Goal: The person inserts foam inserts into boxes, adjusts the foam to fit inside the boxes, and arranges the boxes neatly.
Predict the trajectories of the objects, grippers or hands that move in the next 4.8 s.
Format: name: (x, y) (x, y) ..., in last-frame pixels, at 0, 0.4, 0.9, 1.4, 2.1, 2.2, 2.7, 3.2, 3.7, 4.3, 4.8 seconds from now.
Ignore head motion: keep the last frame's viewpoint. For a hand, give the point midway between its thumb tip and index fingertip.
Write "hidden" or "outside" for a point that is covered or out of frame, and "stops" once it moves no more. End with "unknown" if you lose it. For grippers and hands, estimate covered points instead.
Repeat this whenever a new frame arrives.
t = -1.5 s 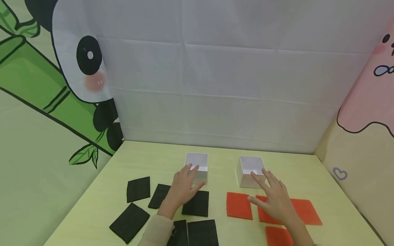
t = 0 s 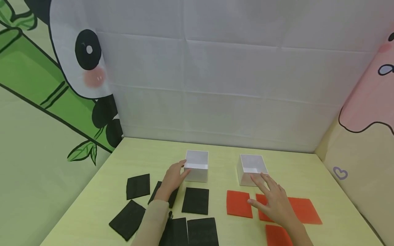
right hand: (244, 187) (243, 187) (246, 190) (249, 196) (253, 208) (254, 210) (258, 221) (263, 232) (264, 238) (267, 240) (272, 239)

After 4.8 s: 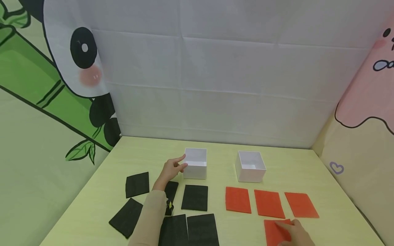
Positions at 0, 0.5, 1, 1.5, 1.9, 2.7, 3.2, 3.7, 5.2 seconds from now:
red square foam insert: (278, 233) (276, 230) (270, 225) (258, 214) (252, 207) (239, 192) (232, 184) (225, 174) (204, 152)
right hand: (270, 233) (275, 227) (272, 219) (260, 205) (253, 199) (241, 187) (235, 179) (229, 170) (208, 148)

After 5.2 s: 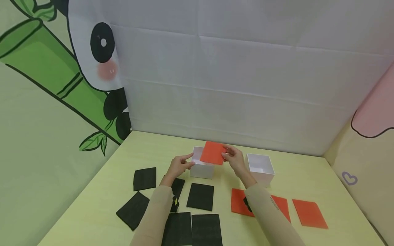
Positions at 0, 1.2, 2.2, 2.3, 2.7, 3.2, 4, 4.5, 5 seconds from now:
red square foam insert: (213, 153) (204, 155) (202, 160) stops
right hand: (216, 149) (207, 150) (205, 154) (206, 153) (207, 153) (208, 155) (219, 164) (225, 173) (229, 185)

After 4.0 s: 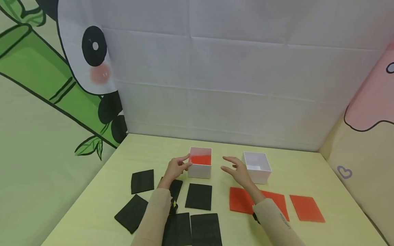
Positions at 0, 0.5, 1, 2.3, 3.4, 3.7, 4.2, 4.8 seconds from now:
red square foam insert: (241, 200) (241, 200) (241, 200) (241, 200) (244, 201) (243, 198) (242, 197) (236, 183)
right hand: (217, 162) (223, 171) (227, 183) (233, 199) (235, 196) (237, 194) (239, 187) (235, 175)

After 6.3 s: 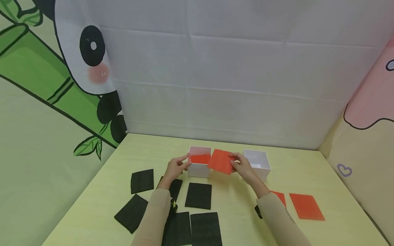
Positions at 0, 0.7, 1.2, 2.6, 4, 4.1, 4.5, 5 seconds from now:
red square foam insert: (221, 161) (210, 150) (203, 149) (199, 154) (198, 157) stops
right hand: (224, 158) (214, 146) (205, 145) (197, 154) (192, 165) (192, 163) (195, 160) (202, 160)

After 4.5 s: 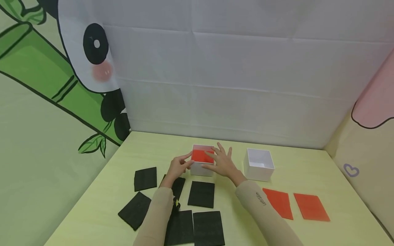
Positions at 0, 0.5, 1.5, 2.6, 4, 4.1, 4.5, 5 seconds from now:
right hand: (198, 159) (205, 159) (224, 169) (246, 182) (266, 204) stops

